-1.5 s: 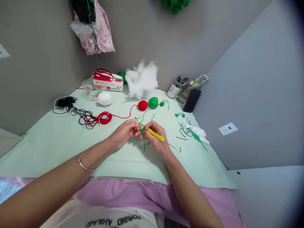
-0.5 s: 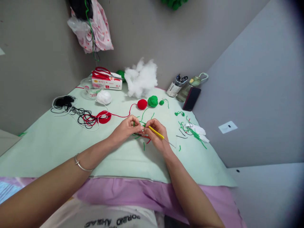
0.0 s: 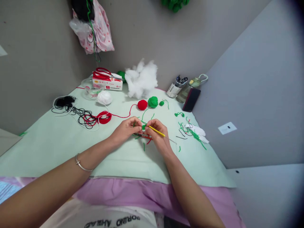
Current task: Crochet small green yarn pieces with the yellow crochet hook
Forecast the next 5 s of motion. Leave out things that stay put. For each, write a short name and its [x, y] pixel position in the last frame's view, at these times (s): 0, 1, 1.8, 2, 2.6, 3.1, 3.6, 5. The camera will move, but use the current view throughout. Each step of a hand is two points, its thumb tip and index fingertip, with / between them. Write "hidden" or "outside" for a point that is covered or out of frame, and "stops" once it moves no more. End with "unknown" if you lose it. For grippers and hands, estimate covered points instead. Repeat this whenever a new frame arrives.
yellow crochet hook: [158, 132] [133, 139] [129, 140] [129, 139] [130, 144] [136, 142] stops
left hand: [145, 129]/[141, 126] [143, 122]/[137, 126] [145, 124]/[136, 127] [145, 124]/[137, 128] [144, 132]/[139, 130] [145, 129]/[138, 122] [142, 131]/[144, 130] [145, 127]/[140, 127]
right hand: [145, 127]/[147, 127] [140, 129]/[138, 126] [145, 123]/[143, 129] [143, 125]/[143, 126] [145, 122]/[148, 126] [146, 122]/[150, 126] [145, 124]/[145, 126] [145, 126]/[141, 128]

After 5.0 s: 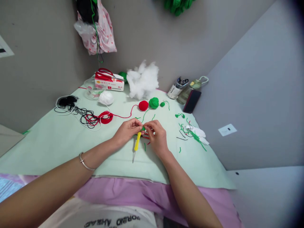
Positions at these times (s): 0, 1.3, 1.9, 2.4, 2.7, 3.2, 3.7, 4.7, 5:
yellow crochet hook: [137, 142] [139, 140] [137, 140] [135, 138] [135, 140] [134, 143] [147, 145] stops
left hand: [146, 127]/[141, 127] [136, 123]/[137, 121] [143, 129]/[143, 129] [144, 126]/[141, 128] [144, 128]/[140, 126] [143, 130]/[142, 129] [145, 129]/[143, 128] stops
right hand: [146, 126]/[142, 128] [150, 122]/[151, 124] [150, 122]/[150, 125] [143, 128]/[140, 130] [145, 127]/[142, 130] [145, 127]/[143, 129] [143, 125]/[145, 127] stops

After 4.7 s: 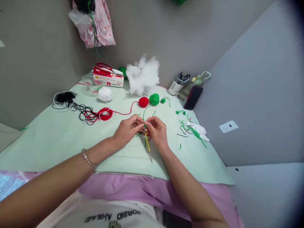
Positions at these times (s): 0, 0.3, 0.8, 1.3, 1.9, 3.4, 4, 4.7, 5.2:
yellow crochet hook: [147, 142] [147, 142] [147, 142] [144, 141] [144, 142] [143, 144] [144, 144] [141, 149] [130, 138]

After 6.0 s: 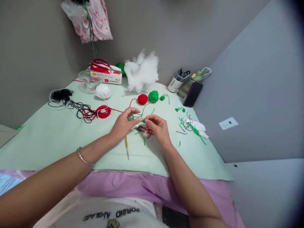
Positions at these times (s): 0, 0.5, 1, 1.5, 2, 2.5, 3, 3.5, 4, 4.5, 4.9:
left hand: [143, 119]/[140, 115] [145, 123]/[141, 122] [141, 116]/[137, 115] [146, 123]/[143, 119] [143, 126]/[148, 126] [143, 118]/[144, 122] [143, 120]/[140, 121] [145, 121]/[142, 121] [142, 121]/[142, 123] [141, 122]/[141, 122] [146, 121]/[142, 123]
right hand: [144, 119]/[145, 120] [147, 117]/[149, 118] [149, 115]/[151, 117] [146, 117]/[147, 119] [148, 116]/[148, 118] [144, 121]/[140, 122] [143, 121]/[139, 122] [144, 120]/[143, 122] [144, 121]/[143, 123] [142, 122]/[142, 122] [145, 121]/[144, 122]

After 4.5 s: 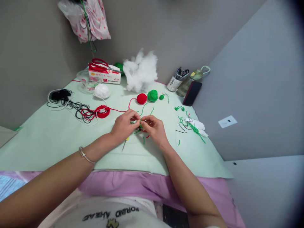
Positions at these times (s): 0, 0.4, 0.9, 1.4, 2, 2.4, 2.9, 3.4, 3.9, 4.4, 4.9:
small green crochet piece: [140, 125] [143, 119] [142, 119] [142, 120] [141, 123] [141, 123] [138, 126] [133, 116] [133, 114] [139, 118] [136, 117]
orange thread snips: [143, 130] [143, 130] [143, 130] [143, 130] [143, 130] [143, 130] [143, 130] [142, 127] [149, 119] [147, 122] [149, 122]
left hand: [140, 121]/[140, 121] [145, 120]/[141, 122] [146, 121]/[142, 121] [144, 121]/[139, 120] [146, 121]/[139, 120] [143, 120]/[141, 119] [142, 125]/[140, 125] [135, 113]/[132, 112] [135, 111]/[131, 111] [143, 118]/[139, 117] [139, 114]/[137, 114]
right hand: [141, 121]/[141, 121] [144, 121]/[143, 122] [143, 120]/[142, 123] [143, 121]/[144, 123] [142, 121]/[143, 123] [144, 120]/[144, 122] [146, 121]/[146, 124] [141, 129]/[139, 126] [151, 117]/[146, 120] [144, 119]/[141, 125] [145, 120]/[142, 120]

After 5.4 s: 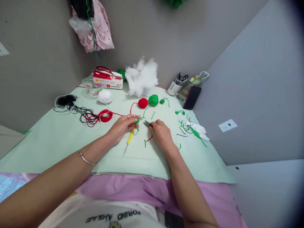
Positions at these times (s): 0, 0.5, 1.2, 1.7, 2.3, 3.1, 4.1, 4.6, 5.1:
yellow crochet hook: [130, 137] [130, 137] [130, 137] [148, 135] [169, 132] [160, 141] [156, 138] [172, 140] [166, 144]
small green crochet piece: [138, 121] [137, 121] [139, 123] [136, 117] [144, 121] [148, 136] [146, 137] [146, 138] [147, 142]
orange thread snips: [151, 126] [146, 126] [154, 121] [153, 127] stops
left hand: [140, 119]/[140, 118] [140, 119]/[141, 117] [142, 122]/[143, 120] [136, 117]/[136, 114] [144, 122]/[141, 118] [151, 139]/[146, 139] [149, 138]/[145, 135] [148, 137]/[145, 138] [151, 142]/[147, 136]
right hand: [152, 127]/[149, 128] [146, 123]/[144, 131] [151, 119]/[150, 123] [130, 141]/[131, 144] [162, 131]/[162, 133] [150, 137]/[150, 142] [146, 137]/[148, 143] [177, 133]/[160, 140] [151, 139]/[152, 137]

